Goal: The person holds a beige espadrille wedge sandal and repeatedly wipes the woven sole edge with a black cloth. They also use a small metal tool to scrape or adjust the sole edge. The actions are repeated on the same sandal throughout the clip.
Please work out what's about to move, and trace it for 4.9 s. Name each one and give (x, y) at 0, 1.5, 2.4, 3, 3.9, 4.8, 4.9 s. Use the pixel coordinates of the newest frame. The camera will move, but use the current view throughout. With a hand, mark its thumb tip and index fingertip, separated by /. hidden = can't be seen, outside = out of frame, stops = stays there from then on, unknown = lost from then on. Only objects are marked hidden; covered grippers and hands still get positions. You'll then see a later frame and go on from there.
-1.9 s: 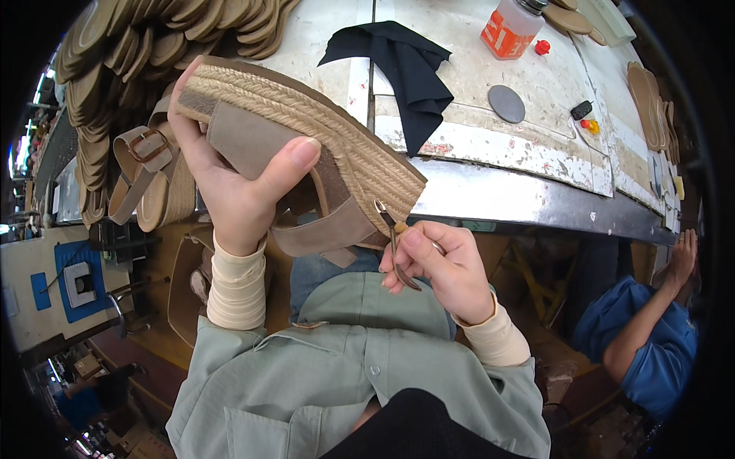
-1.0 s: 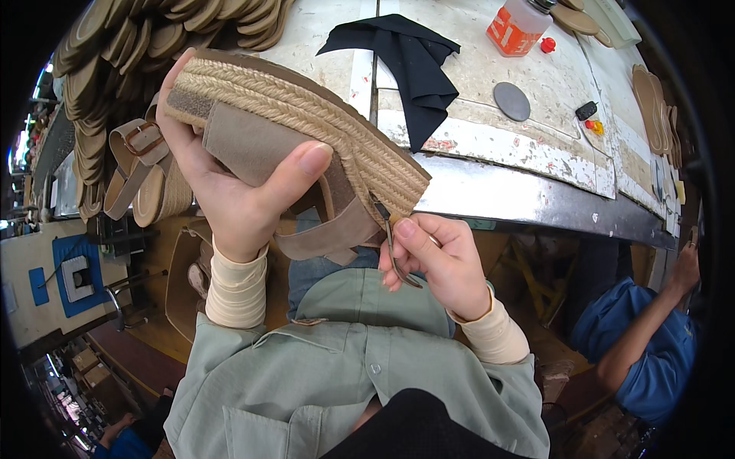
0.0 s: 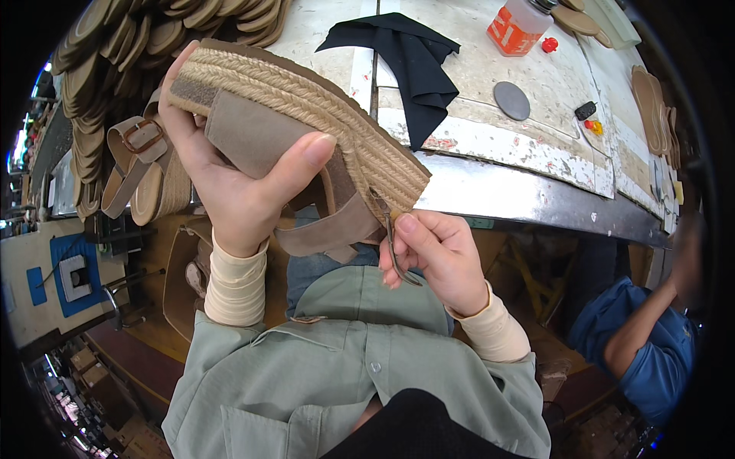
beige espadrille wedge sandal: (310, 129) (308, 127) (308, 125) (311, 126) (311, 124) (333, 129) (337, 124)
small metal nippers: (394, 240) (390, 237) (396, 233) (390, 231) (391, 230) (410, 211) (427, 191)
left hand: (327, 137)/(200, 53) (322, 138)/(201, 55) (319, 132)/(199, 58) (327, 136)/(203, 54) (321, 128)/(213, 54) (312, 87)/(250, 51) (336, 104)/(269, 43)
right hand: (406, 217)/(393, 250) (404, 218)/(389, 247) (408, 218)/(393, 249) (401, 211)/(390, 244) (399, 209)/(389, 237) (414, 194)/(418, 230) (427, 185)/(429, 220)

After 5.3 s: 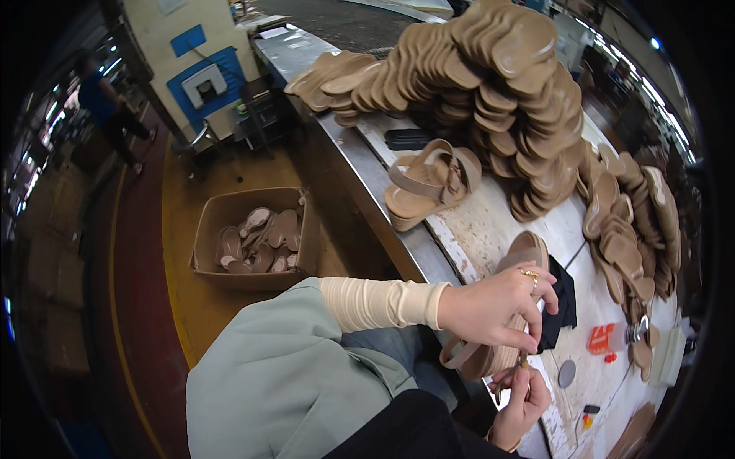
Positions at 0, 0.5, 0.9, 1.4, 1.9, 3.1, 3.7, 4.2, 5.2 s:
beige espadrille wedge sandal: (513, 281) (513, 281) (513, 281) (511, 312) (504, 311) (501, 317) (499, 317) (507, 318) (509, 319)
small metal nippers: (519, 371) (528, 377) (533, 382) (496, 375) (513, 373) (499, 368) (501, 364) (500, 373) (577, 398)
left hand: (526, 356)/(523, 344) (492, 262)/(480, 268) (402, 272)/(398, 267) (483, 321)/(512, 278) (480, 333)/(502, 301) (484, 333)/(491, 316) (484, 334)/(492, 315) (495, 335)/(513, 308) (506, 290)/(498, 294)
right hand: (523, 369)/(507, 379) (528, 384)/(509, 388) (511, 377)/(514, 378) (468, 370)/(487, 370) (500, 372)/(493, 373) (502, 357)/(482, 378) (505, 354)/(489, 377) (502, 369)/(482, 386) (577, 395)/(579, 399)

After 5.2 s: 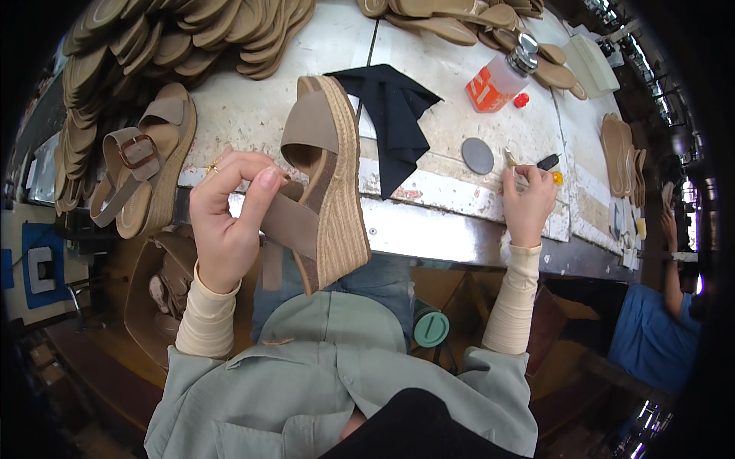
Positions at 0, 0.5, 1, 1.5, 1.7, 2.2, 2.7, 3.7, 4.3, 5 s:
black cloth: (395, 115) (379, 97) (445, 143) (511, 276) (504, 232) (544, 97) (522, 88) (417, 243) (348, 226) (346, 229)
left hand: (270, 176)/(272, 185) (255, 199)/(237, 161) (386, 127)/(388, 76) (433, 218)/(451, 216) (434, 199)/(451, 196) (300, 195)/(290, 162) (319, 221)/(299, 167) (315, 198)/(317, 183) (317, 207)/(316, 187) (318, 208)/(319, 185)
right hand: (513, 165)/(520, 166) (380, 71)/(383, 62) (410, 115)/(429, 89) (539, 185)/(534, 162) (501, 160)/(506, 146) (524, 54)/(527, 55) (519, 49)/(512, 48) (408, 177)/(413, 179) (337, 209)/(350, 217) (338, 210)/(349, 216)

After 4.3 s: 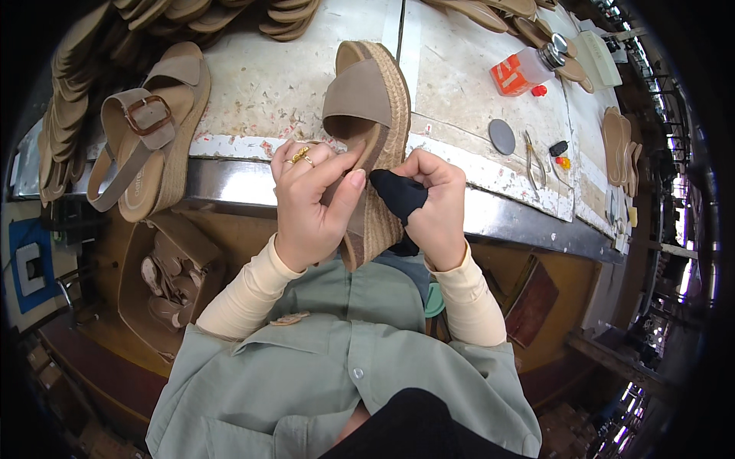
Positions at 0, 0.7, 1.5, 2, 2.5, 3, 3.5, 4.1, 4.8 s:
black cloth: (401, 199) (402, 204) (403, 202) (401, 202) (398, 203) (399, 204) (398, 198) (399, 195) (398, 183)

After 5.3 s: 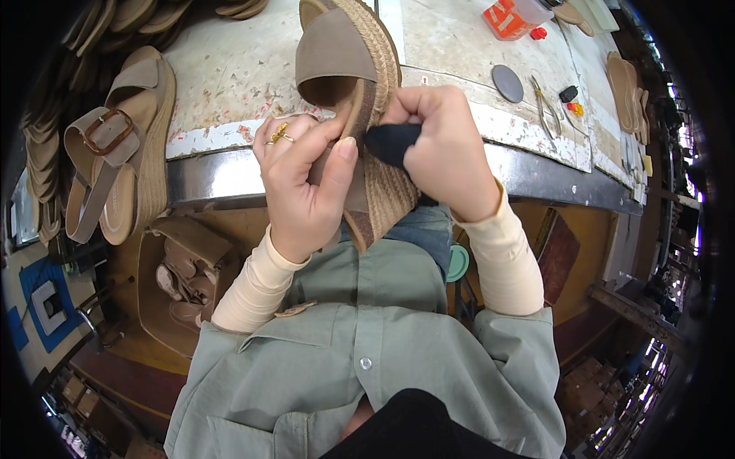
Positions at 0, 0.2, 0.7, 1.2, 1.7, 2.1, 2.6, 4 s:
black cloth: (393, 145) (396, 132) (388, 145) (443, 155) (392, 157) (392, 141) (438, 145) (399, 150)
right hand: (374, 139)/(386, 140) (378, 132)/(389, 135) (381, 131)/(390, 134) (409, 131)/(418, 133) (375, 145)/(396, 152) (378, 141)/(395, 147) (410, 126)/(418, 123) (381, 132)/(395, 134)

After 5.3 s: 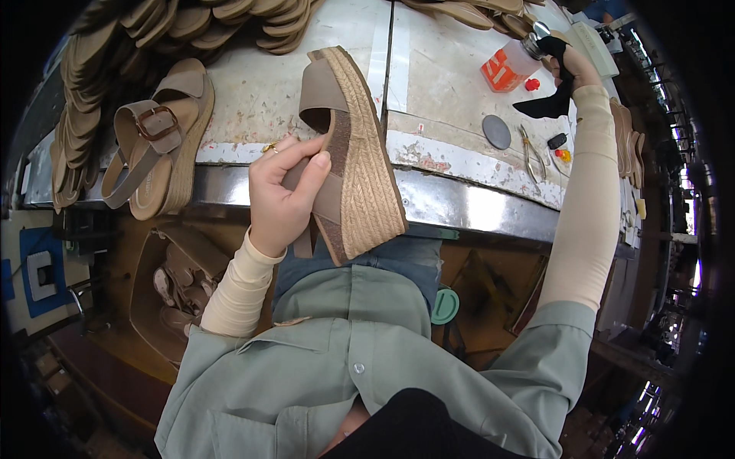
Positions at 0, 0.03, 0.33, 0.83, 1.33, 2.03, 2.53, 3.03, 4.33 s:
beige espadrille wedge sandal: (347, 155) (345, 157) (352, 153) (367, 151) (363, 151) (367, 149) (373, 145) hidden (372, 144)
black cloth: (556, 85) (553, 85) (553, 85) (560, 84) (554, 84) (402, 181) (405, 188) stops
left hand: (325, 157)/(327, 139) (326, 159)/(328, 141) (333, 160)/(333, 140) (352, 167)/(351, 148) (351, 167)/(349, 147) (358, 170)/(358, 143) (365, 174)/(363, 147) unknown
right hand: (544, 37)/(551, 53) (544, 38)/(551, 54) (547, 42)/(551, 53) (547, 36)/(553, 48) (543, 37)/(548, 43) (389, 169)/(402, 176) stops

